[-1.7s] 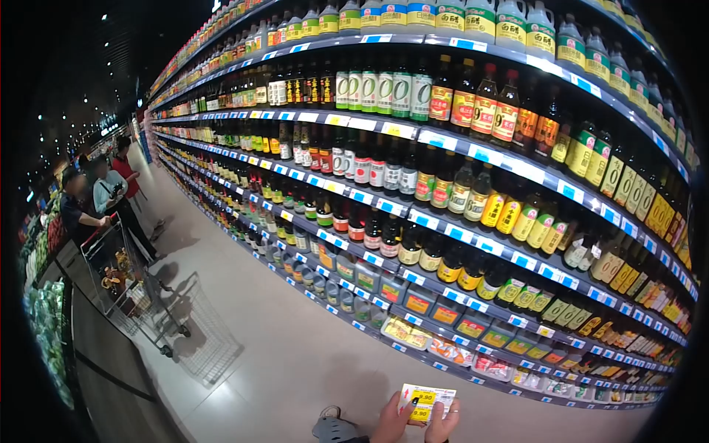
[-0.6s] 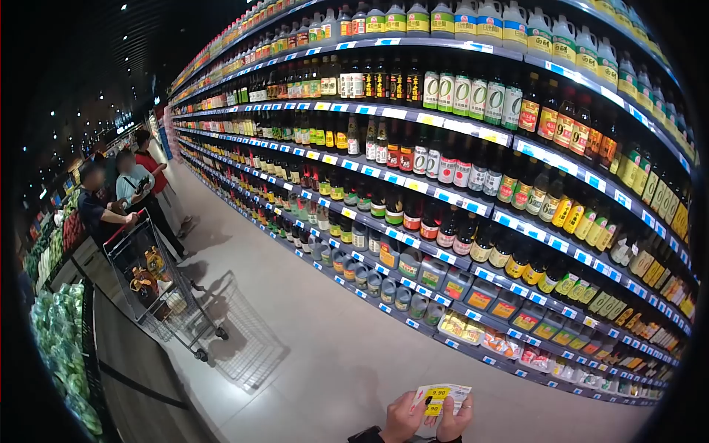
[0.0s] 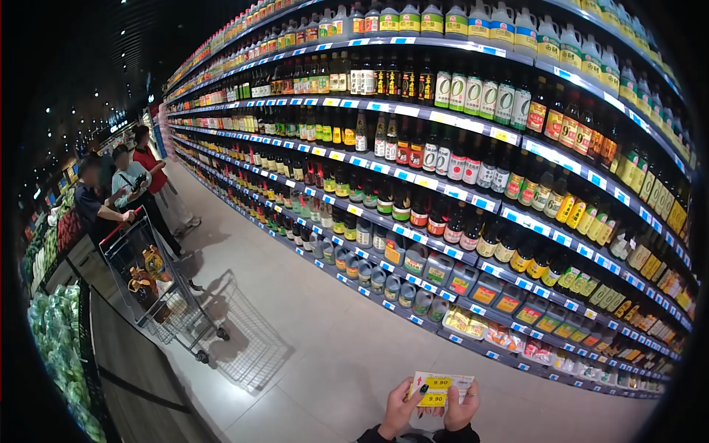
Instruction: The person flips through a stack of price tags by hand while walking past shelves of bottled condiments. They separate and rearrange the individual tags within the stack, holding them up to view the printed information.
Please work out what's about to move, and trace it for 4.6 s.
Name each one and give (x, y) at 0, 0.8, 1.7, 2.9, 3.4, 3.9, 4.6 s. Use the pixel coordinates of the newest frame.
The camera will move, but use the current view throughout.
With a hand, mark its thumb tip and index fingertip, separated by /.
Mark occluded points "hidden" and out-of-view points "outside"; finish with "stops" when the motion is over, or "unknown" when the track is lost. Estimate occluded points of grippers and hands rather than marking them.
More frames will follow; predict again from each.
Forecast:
stack of yellow and white price tags: (441, 391) (428, 394) (429, 398) (432, 403) (436, 398) (432, 410) (432, 409)
left hand: (422, 391)/(422, 379) (411, 397)/(410, 387) (414, 401)/(411, 395) (418, 406)/(417, 400) (424, 415)/(420, 405) (424, 408)/(423, 397) (429, 408)/(427, 393)
right hand: (454, 388)/(458, 381) (439, 391)/(444, 390) (442, 395)/(445, 392) (446, 397)/(447, 393) (453, 395)/(452, 384) (493, 387)/(485, 377) (445, 422)/(445, 398)

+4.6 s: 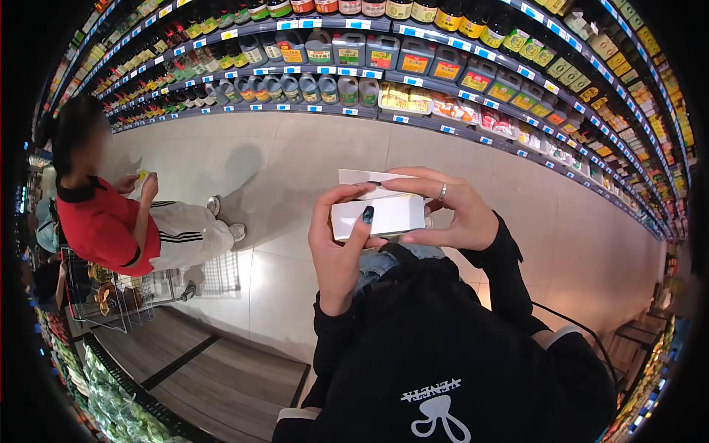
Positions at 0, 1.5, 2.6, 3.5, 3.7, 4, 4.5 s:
left hand: (372, 215)/(359, 188) (356, 218)/(344, 201) (379, 249)/(375, 207) (386, 229)/(361, 197) (390, 232)/(367, 201) (393, 236)/(368, 204) (402, 241)/(373, 202)
right hand: (411, 232)/(392, 189) (398, 220)/(393, 205) (396, 210)/(391, 172) (414, 180)/(407, 167) (415, 172)/(412, 161) (419, 176)/(416, 168) (426, 175)/(423, 167)

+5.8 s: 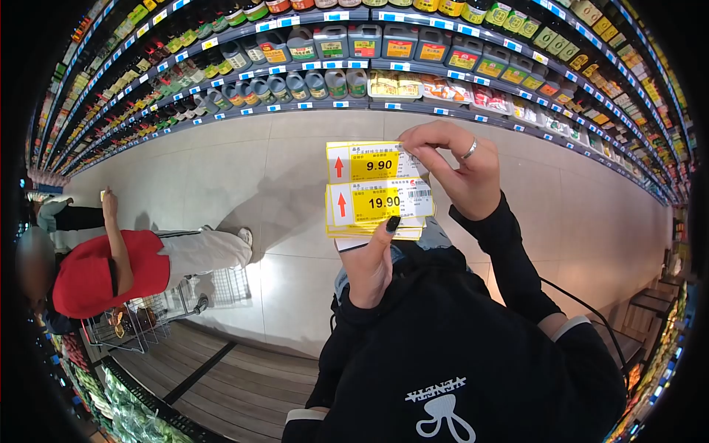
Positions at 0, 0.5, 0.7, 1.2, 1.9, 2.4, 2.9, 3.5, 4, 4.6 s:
stack of yellow and white price tags: (379, 197) (367, 200) (368, 202) (365, 203) (371, 203) (376, 203) (377, 207) (373, 208) (380, 209) (364, 212)
left hand: (390, 227)/(354, 191) (380, 218)/(348, 189) (384, 218)/(350, 187) (379, 214)/(350, 187) (384, 208)/(352, 180) (387, 211)/(363, 184) (390, 211)/(366, 179) (391, 211)/(364, 177) (396, 214)/(367, 176) (370, 214)/(347, 182)
right hand: (416, 153)/(413, 140) (409, 182)/(398, 159) (410, 159)/(402, 134) (410, 185)/(398, 164) (409, 198)/(404, 173) (410, 176)/(408, 173) (428, 160)/(430, 162) (437, 153)/(432, 151) (420, 183)/(410, 161) (399, 196)/(382, 189)

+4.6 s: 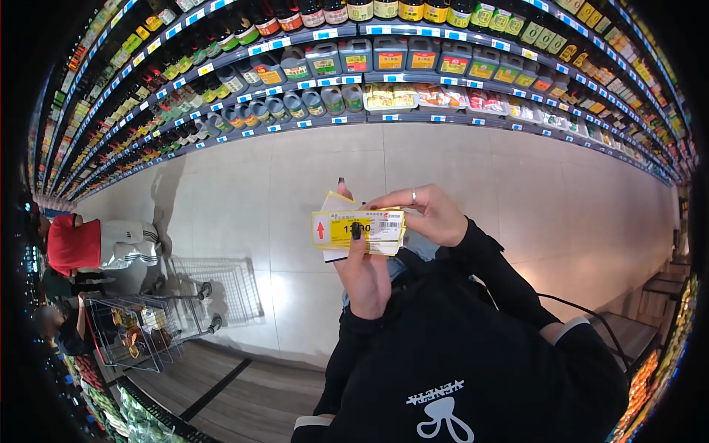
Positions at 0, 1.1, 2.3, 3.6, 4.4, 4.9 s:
stack of yellow and white price tags: (358, 229) (341, 253) (430, 238) (615, 141) (615, 146) (610, 146)
left hand: (362, 231)/(340, 202) (320, 259)/(283, 232) (452, 222)/(446, 221) (613, 138)/(601, 132) (607, 135)/(597, 122) (604, 137)/(596, 126)
right hand: (389, 212)/(373, 206) (368, 245)/(347, 223) (404, 224)/(394, 216) (621, 137)/(613, 131) (626, 142)/(619, 132) (619, 133)/(610, 124)

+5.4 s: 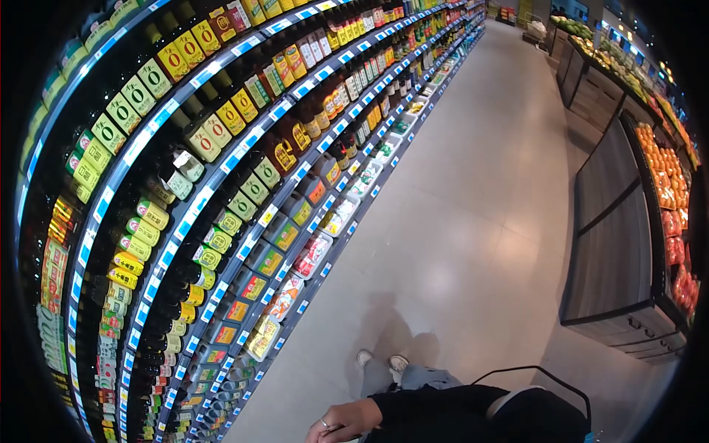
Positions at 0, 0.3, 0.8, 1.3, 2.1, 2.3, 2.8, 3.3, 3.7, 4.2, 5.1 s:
stack of yellow and white price tags: (321, 391) (335, 358) (355, 308) (334, 365) (305, 438) (288, 442) outside outside outside outside outside
left hand: (340, 417)/(338, 410) (365, 373)/(368, 369) (363, 319)/(368, 326) (335, 361)/(341, 352) outside/(311, 439) outside outside outside outside outside outside
right hand: (325, 440)/(318, 441) (335, 367)/(327, 365) (355, 312)/(338, 304) (324, 359)/(311, 361) (305, 436)/(298, 437) (286, 441)/(280, 440) outside outside (251, 442)/(248, 441) outside outside

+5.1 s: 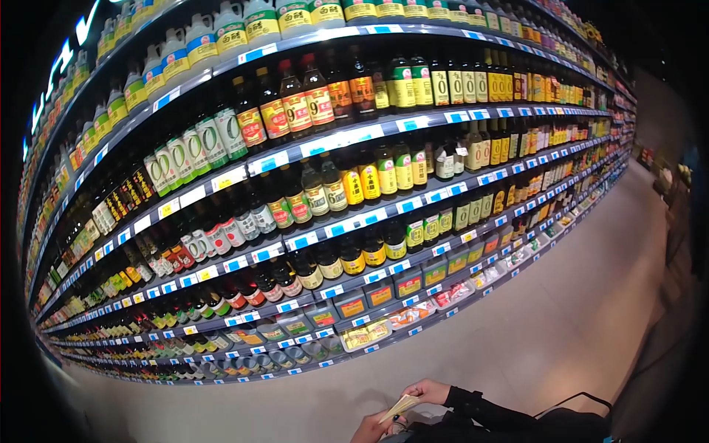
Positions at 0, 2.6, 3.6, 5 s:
stack of yellow and white price tags: (399, 409) hidden (616, 285) (631, 214)

